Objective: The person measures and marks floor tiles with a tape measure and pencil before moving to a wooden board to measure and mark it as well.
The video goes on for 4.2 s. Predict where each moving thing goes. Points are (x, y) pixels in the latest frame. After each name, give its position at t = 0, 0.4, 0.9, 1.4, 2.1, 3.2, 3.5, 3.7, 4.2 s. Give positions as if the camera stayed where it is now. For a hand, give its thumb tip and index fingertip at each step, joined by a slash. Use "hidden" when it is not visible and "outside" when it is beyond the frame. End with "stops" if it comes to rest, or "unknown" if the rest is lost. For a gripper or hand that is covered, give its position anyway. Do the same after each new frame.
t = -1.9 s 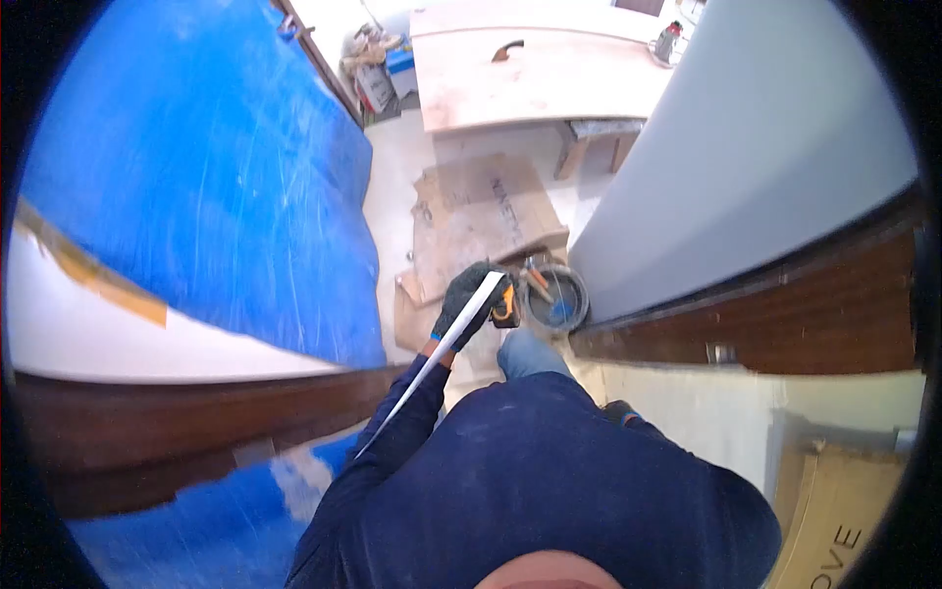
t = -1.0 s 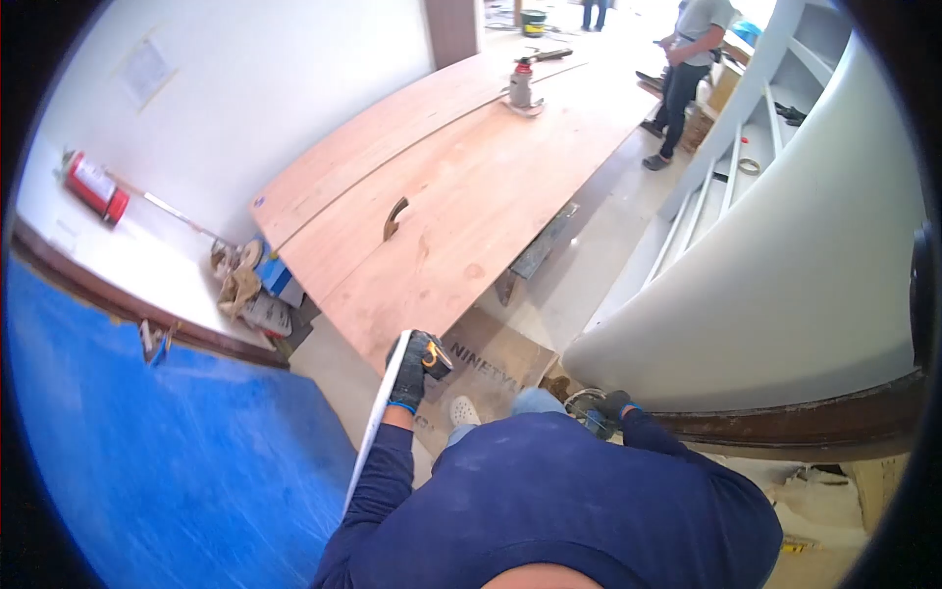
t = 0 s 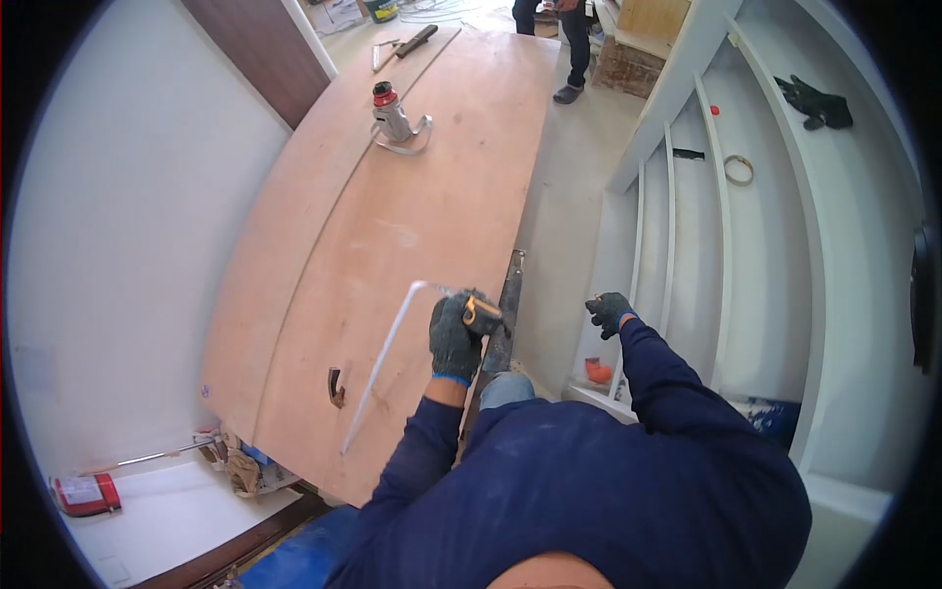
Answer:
black and orange tape measure: (481, 315) (468, 226) (530, 168) (591, 76) (608, 0) outside outside outside outside
short orange pencil: (596, 299) (615, 301) (643, 307) hidden hidden hidden hidden hidden hidden
left hand: (461, 301)/(469, 296) (447, 210)/(457, 206) (516, 154)/(524, 156) (579, 67)/(586, 67) outside outside outside outside outside
right hand: (591, 321)/(589, 313) (605, 301)/(607, 311) (629, 310)/(628, 311) (632, 158)/(628, 168) (636, 67)/(639, 73) (636, 26)/(638, 28) (620, 30)/(620, 31) (607, 24)/(608, 25) outside

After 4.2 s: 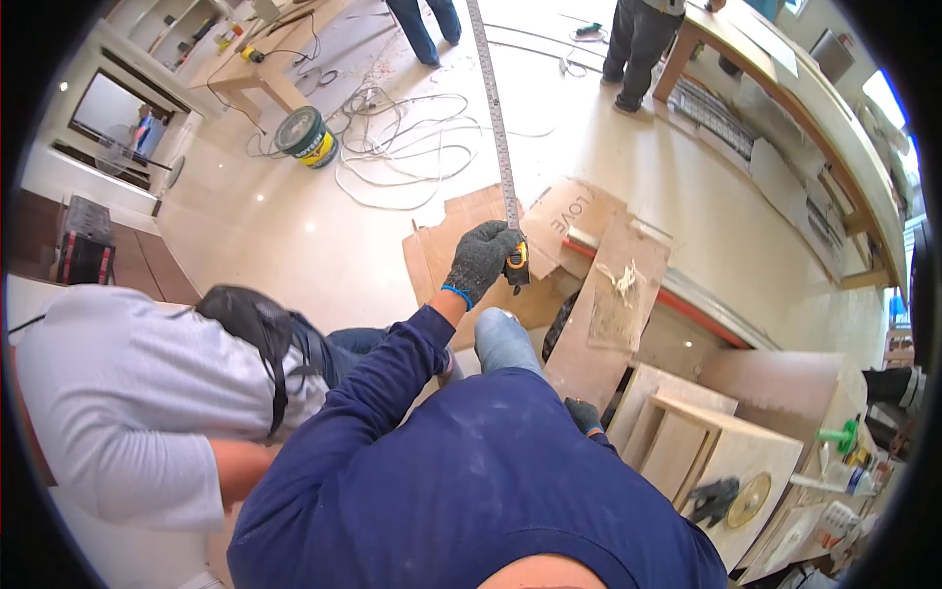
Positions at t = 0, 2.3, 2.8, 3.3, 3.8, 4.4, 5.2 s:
black and orange tape measure: (517, 262) outside outside outside outside stops
left hand: (515, 234)/(519, 236) outside outside stops
right hand: (562, 417)/(568, 409) (583, 4)/(586, 4) outside outside outside outside outside

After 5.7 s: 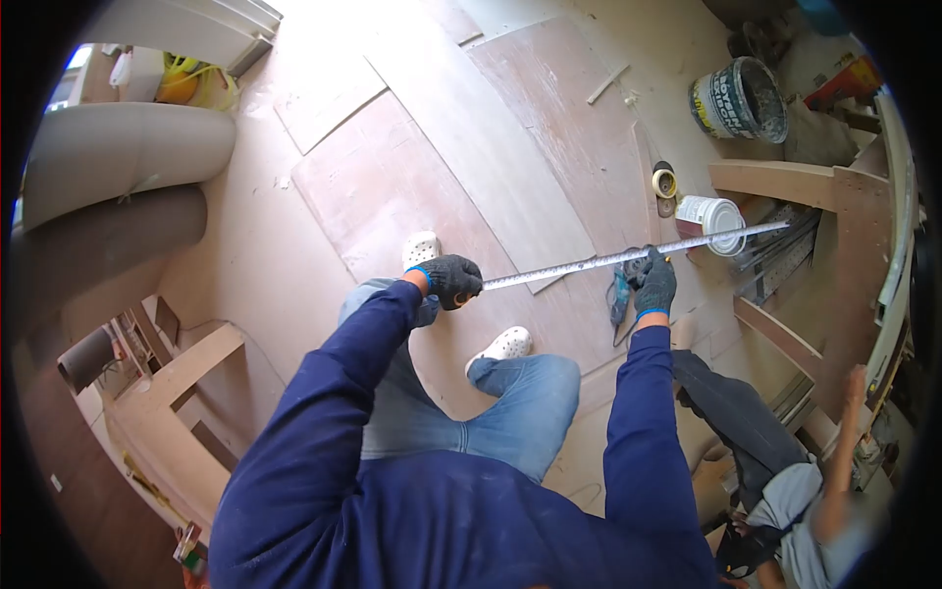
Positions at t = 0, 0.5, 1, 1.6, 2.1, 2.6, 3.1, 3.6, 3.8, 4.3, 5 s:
black and orange tape measure: (458, 297) (491, 270) (481, 293) (476, 305) (476, 305) (497, 300) (499, 306) (511, 307) stops
left hand: (467, 296)/(472, 291) (497, 267)/(500, 262) (489, 282)/(487, 283) (483, 295)/(483, 297) (482, 296)/(482, 297) (504, 288)/(502, 293) (509, 294)/(508, 297) (520, 296)/(516, 295) stops
right hand: (655, 245)/(651, 255) (616, 212)/(614, 217) (631, 215)/(624, 216) (607, 229)/(602, 231) (598, 233)/(594, 236) (559, 262)/(562, 263) (548, 271)/(549, 272) (558, 267)/(558, 274) (556, 270)/(556, 275) stops

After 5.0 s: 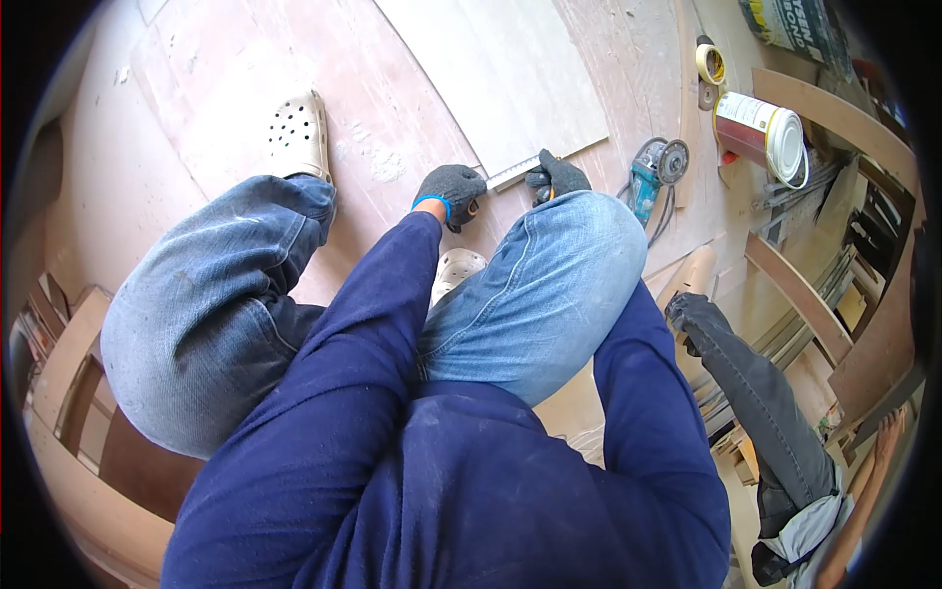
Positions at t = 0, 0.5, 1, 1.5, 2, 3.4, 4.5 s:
short orange pencil: hidden (556, 158) (567, 154) (602, 149) (601, 143) (593, 152) (586, 151)
right hand: (543, 153)/(542, 167) (535, 157)/(536, 170) (533, 172)/(547, 155) (565, 157)/(576, 148) (580, 142)/(576, 143) (575, 142)/(571, 147) (567, 143)/(564, 153)

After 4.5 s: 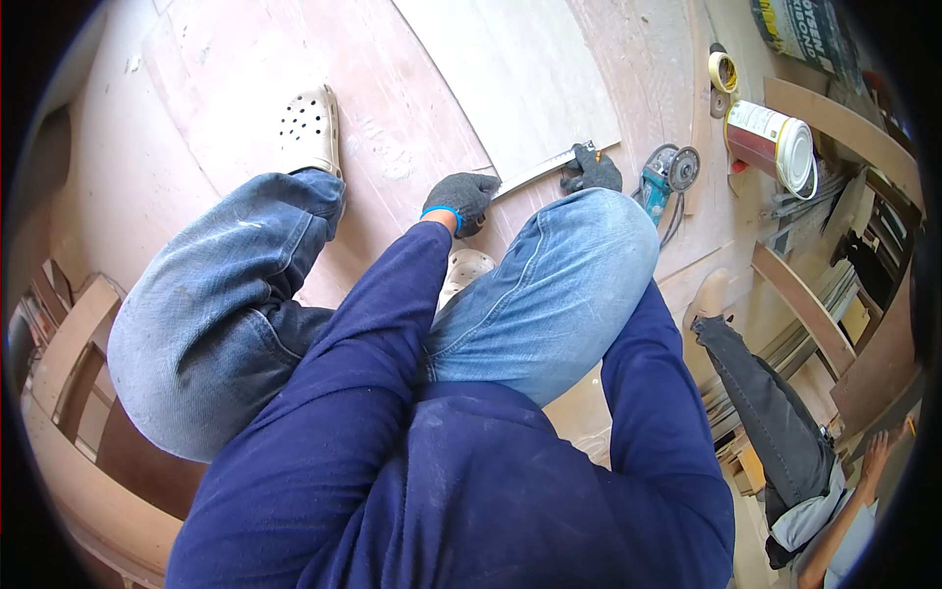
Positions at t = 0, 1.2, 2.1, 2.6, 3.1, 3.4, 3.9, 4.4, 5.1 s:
black and orange tape measure: (478, 218) (478, 219) (481, 214) (481, 215) (442, 143) outside outside outside outside
short orange pencil: (598, 156) (628, 163) (614, 160) (613, 158) (648, 143) (680, 130) (469, 62) (454, 13) (455, 16)
left hand: (487, 194)/(493, 186) (487, 195)/(495, 186) (484, 195)/(496, 185) (486, 196)/(496, 187) (456, 118)/(464, 100) outside unknown
right hand: (578, 148)/(575, 157) (619, 150)/(616, 148) (618, 171)/(620, 165) (622, 192)/(625, 183) unknown

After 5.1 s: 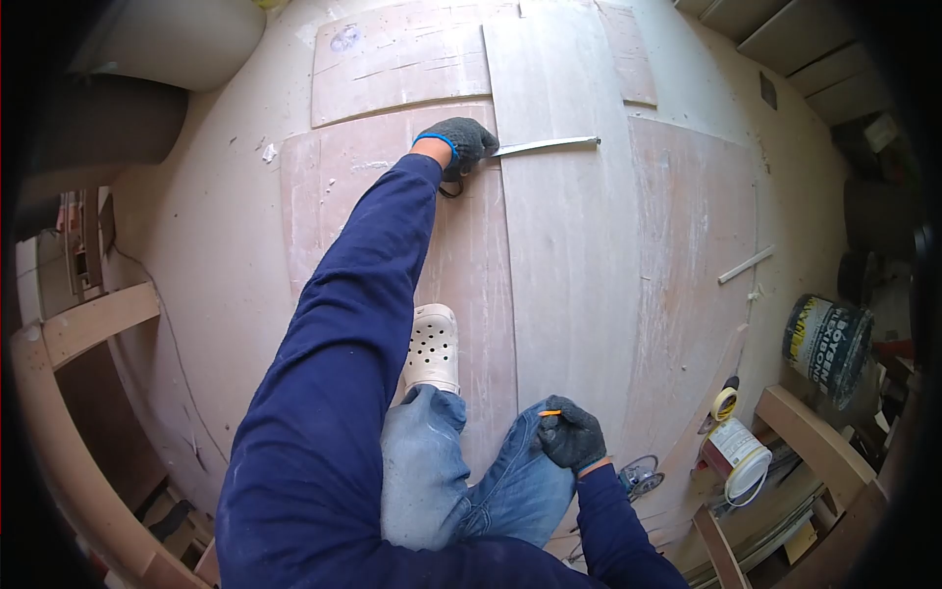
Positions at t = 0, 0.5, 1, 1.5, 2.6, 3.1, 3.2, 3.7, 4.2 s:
black and orange tape measure: (461, 168) (460, 167) (457, 165) (458, 168) (459, 174) (454, 176) (459, 182) (439, 204) (454, 186)
left hand: (476, 153)/(489, 152) (472, 155)/(492, 148) (470, 155)/(490, 148) (468, 155)/(489, 143) (469, 156)/(487, 146) (478, 159)/(480, 149) (480, 169)/(484, 159) (461, 198)/(469, 184) (468, 170)/(484, 168)

